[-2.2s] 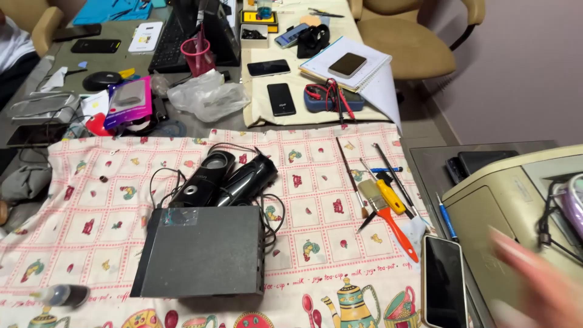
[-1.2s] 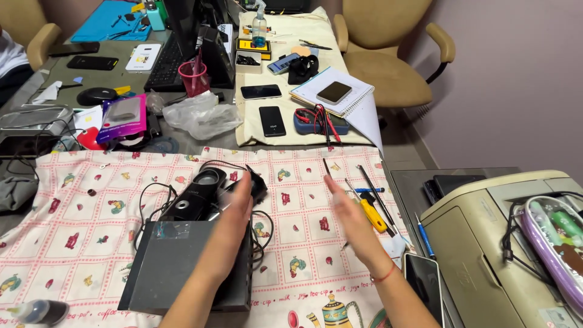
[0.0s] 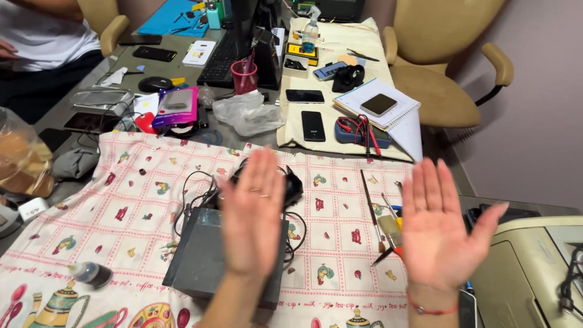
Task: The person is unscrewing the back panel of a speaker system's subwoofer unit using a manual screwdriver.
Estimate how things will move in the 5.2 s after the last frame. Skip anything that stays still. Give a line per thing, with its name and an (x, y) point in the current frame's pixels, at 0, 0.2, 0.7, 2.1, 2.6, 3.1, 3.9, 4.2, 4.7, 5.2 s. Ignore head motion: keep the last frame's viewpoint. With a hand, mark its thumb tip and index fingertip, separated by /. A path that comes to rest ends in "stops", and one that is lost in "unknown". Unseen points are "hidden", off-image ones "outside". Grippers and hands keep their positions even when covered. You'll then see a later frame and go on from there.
black subwoofer box: (214, 258) (214, 258) (214, 258) (259, 252) (276, 260) (273, 264) (277, 262) (277, 262) (291, 258) (293, 261)
left hand: (226, 184)/(262, 153) (179, 197)/(225, 174) (187, 257)/(163, 234) unknown
right hand: (500, 207)/(435, 167) (464, 232)/(419, 209) (380, 275)/(369, 278) (311, 227)/(305, 211) (317, 220)/(307, 212) (319, 211)/(316, 211) (342, 224)/(329, 222) (347, 221)/(310, 219) (347, 217)/(320, 227) (355, 220)/(327, 219)

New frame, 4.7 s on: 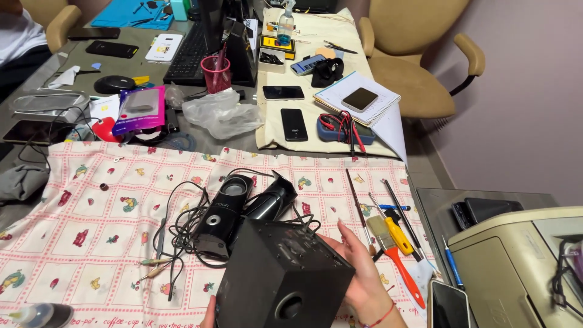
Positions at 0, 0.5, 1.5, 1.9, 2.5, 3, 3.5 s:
black subwoofer box: (281, 278) (283, 277) (269, 295) stops
small black satellite speaker: (223, 216) (223, 216) (223, 216) (240, 209) (191, 169) (132, 130) (163, 156)
small black satellite speaker: (270, 202) (270, 202) (270, 202) (263, 227) (258, 230) (307, 221) (305, 151)
right hand: (337, 223)/(309, 235) (346, 227)/(317, 226) (306, 234)/(303, 229) (283, 234)/(263, 212) (279, 244)/(259, 215) (323, 236)/(315, 224) (314, 166)/(300, 151)

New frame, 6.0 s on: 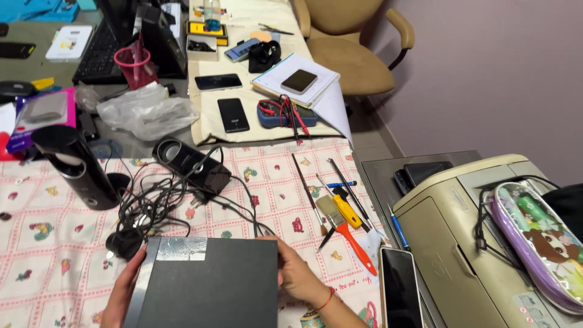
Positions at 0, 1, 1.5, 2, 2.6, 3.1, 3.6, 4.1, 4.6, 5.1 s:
black subwoofer box: (206, 284) (186, 286) (163, 286) (148, 286) (161, 285) (192, 267) (175, 283) (172, 282) (170, 285) (169, 289)
yellow-handled screwdriver: (343, 205) (342, 204) (347, 202) (296, 245) (256, 267) (278, 273) (281, 279) (275, 271) stops
left hand: (137, 292)/(144, 252) outside/(204, 316) (184, 325)/(149, 291) outside/(99, 278) (63, 309)/(88, 263) (106, 256)/(134, 233) (135, 288)/(155, 254) stops
right hand: (276, 278)/(252, 240) (345, 213)/(350, 203) (347, 209)/(358, 216) (291, 255)/(285, 241) (249, 273)/(249, 266) (272, 275)/(274, 273) (271, 285)/(269, 282) (281, 279)/(273, 256) stops

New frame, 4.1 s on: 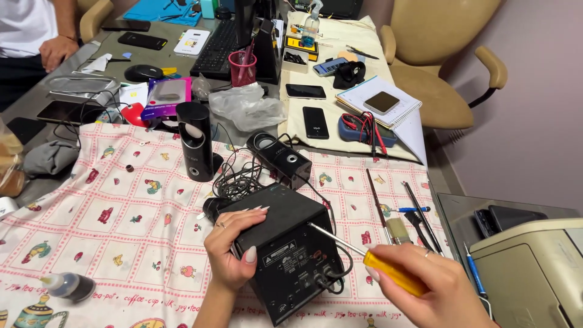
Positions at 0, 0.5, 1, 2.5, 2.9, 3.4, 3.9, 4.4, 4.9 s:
yellow-handled screwdriver: (379, 265) (377, 264) (382, 261) (356, 256) (371, 249) (361, 253) (357, 245) (360, 249) (344, 254)
left hand: (255, 246)/(263, 221) (256, 247)/(264, 222) (257, 248)/(265, 222) (263, 259)/(288, 222) stops
right hand: (378, 276)/(374, 252) (375, 276)/(370, 253) (379, 273)/(373, 253) (361, 271)/(347, 238) (372, 263)/(394, 264) (370, 266)/(350, 238) (390, 262)/(365, 243) (413, 241)/(393, 250) (434, 284)/(404, 302)

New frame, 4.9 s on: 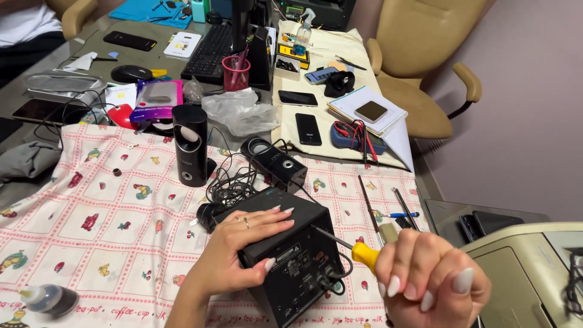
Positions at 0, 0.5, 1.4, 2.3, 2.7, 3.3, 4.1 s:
yellow-handled screwdriver: (366, 255) (354, 248) (382, 248) (389, 252) (374, 257) (378, 254) (374, 255)
right hand: (463, 280)/(425, 301) (402, 295)/(412, 286) (434, 282)/(419, 241) (404, 271)/(393, 236) (381, 282)/(378, 253) (365, 268)/(407, 258) (393, 259)/(388, 238)

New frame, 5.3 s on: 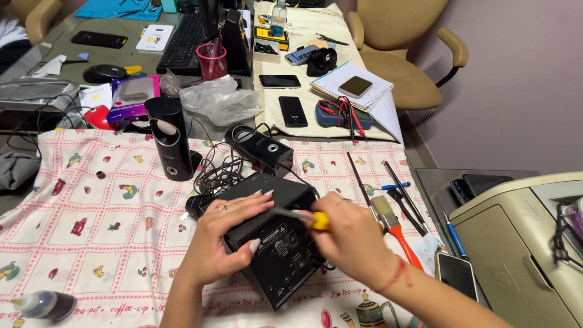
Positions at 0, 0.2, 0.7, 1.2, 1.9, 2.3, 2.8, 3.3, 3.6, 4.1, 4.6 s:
yellow-handled screwdriver: (319, 220) (303, 216) (302, 226) (307, 229) (310, 223) (310, 228) (308, 225) (309, 231) (309, 235) stops
right hand: (307, 220)/(315, 218) (290, 207)/(307, 213) (295, 209)/(310, 213) (297, 210)/(307, 208) (295, 213)/(312, 209) (305, 206)/(310, 210) (294, 213)/(310, 210) (306, 209)/(308, 212) (305, 210)/(306, 212) (302, 216)/(302, 214) (304, 218)/(299, 215)

